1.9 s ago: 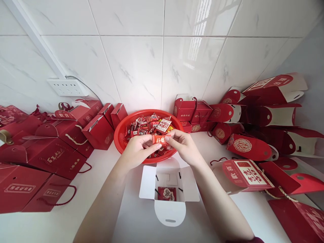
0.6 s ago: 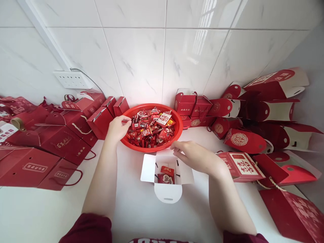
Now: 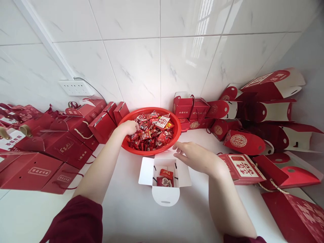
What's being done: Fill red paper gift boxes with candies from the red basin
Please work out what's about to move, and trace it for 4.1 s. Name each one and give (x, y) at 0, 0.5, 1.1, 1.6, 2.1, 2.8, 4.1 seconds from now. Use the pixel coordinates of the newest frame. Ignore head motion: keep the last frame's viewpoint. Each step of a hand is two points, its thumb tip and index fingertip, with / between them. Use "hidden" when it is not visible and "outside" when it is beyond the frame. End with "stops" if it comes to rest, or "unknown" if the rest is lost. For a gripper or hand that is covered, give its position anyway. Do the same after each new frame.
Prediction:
red and yellow wrapped candy: hidden (145, 137) (158, 139) (157, 141) (156, 140) (156, 138) (172, 175)
left hand: (139, 132)/(138, 131) (143, 138)/(142, 137) (153, 140)/(155, 135) (154, 140)/(159, 138) (154, 142)/(159, 131) (154, 133)/(155, 138) (133, 169)/(136, 158)
right hand: (177, 154)/(173, 151) (175, 154)/(172, 152) (168, 139)/(169, 146) (159, 146)/(159, 145) (159, 140)/(158, 143) (158, 144)/(158, 139) (197, 160)/(195, 162)

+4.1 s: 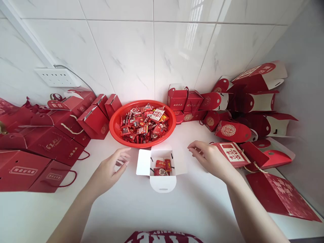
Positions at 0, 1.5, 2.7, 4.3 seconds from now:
red gift box with white interior and cord handles: (163, 167) (165, 171) (166, 173) (122, 175)
left hand: (129, 162)/(131, 151) (160, 185)/(161, 168) (159, 181)/(166, 170) (129, 183)/(127, 166)
right hand: (192, 148)/(190, 151) (175, 175)/(171, 170) (172, 170)/(166, 168) (172, 189)/(162, 186)

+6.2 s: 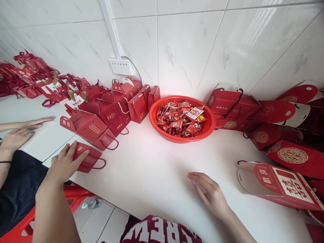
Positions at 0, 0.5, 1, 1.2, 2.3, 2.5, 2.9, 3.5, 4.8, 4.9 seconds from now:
red gift box with white interior and cord handles: hidden (86, 167) (86, 161) (86, 159) (87, 154) (86, 154) (87, 153) stops
right hand: (196, 183)/(188, 178) (197, 184)/(188, 179) (196, 183)/(188, 178) (196, 184)/(189, 179) (195, 182)/(187, 178) (194, 181)/(186, 177) (193, 182)/(185, 179) (195, 182)/(187, 178) (266, 113)/(277, 109) (265, 115)/(272, 109)

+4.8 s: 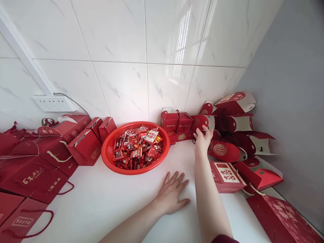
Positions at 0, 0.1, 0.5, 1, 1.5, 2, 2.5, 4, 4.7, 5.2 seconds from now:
red gift box with round gold emblem: (202, 124) (202, 124) (215, 118) (162, 200) (186, 155) (193, 155) stops
red gift box with double-happiness panel: (226, 177) (226, 177) (226, 177) (226, 177) (226, 177) (228, 177) (171, 186) (159, 195) (157, 196) (158, 201)
right hand: (199, 130)/(203, 125) (198, 131)/(201, 125) (206, 128)/(204, 120) (176, 190)/(168, 195) (201, 150)/(199, 146) (221, 176)/(215, 168) (189, 177)/(183, 182) (167, 189)/(175, 189) (158, 202)/(163, 207) (156, 217)/(168, 221)

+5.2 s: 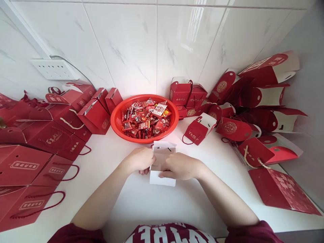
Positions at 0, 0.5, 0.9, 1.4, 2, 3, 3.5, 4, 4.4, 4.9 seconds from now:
red candy packet with white label and gold edges: hidden hidden hidden hidden hidden (142, 129) (153, 122) (158, 120) (158, 121) (159, 117)
left hand: (155, 159)/(148, 172) (155, 153)/(152, 159) (160, 153)/(155, 158) (159, 150)/(155, 151) (133, 128)/(132, 131) (142, 133)/(142, 127) (154, 129)/(154, 118) (155, 122)/(158, 123) (155, 122)/(155, 127) (159, 124)/(160, 122)
right hand: (162, 175)/(172, 179) (157, 166)/(163, 170) (172, 148)/(177, 145) (170, 149)/(173, 153) (171, 140)/(179, 149) (170, 125)/(178, 132) (158, 122)/(156, 126) (161, 121)/(155, 124) (160, 122)/(156, 123) (163, 118)/(161, 122)

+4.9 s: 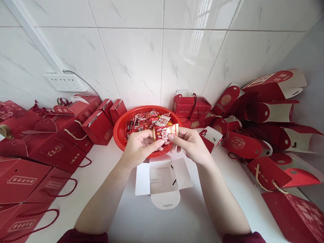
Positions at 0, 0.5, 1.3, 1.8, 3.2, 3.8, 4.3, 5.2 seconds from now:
red gift box with double-happiness panel: (163, 179) (163, 179) (163, 181) (158, 184) stops
red candy packet with white label and gold edges: (165, 134) (165, 133) (161, 180) (155, 189) (166, 156) (171, 149) (171, 146) (170, 144)
left hand: (165, 141)/(165, 138) (164, 141)/(161, 143) (154, 161)/(152, 167) (153, 161)/(147, 168) (161, 141)/(162, 152) (163, 148)/(158, 154) (163, 146)/(157, 152) (162, 142)/(155, 148)
right hand: (169, 136)/(166, 139) (169, 136)/(167, 140) (164, 174)/(165, 179) (165, 184)/(164, 186) (171, 145)/(168, 145) (178, 140)/(175, 140) (179, 137)/(177, 139) (185, 133)/(174, 137)

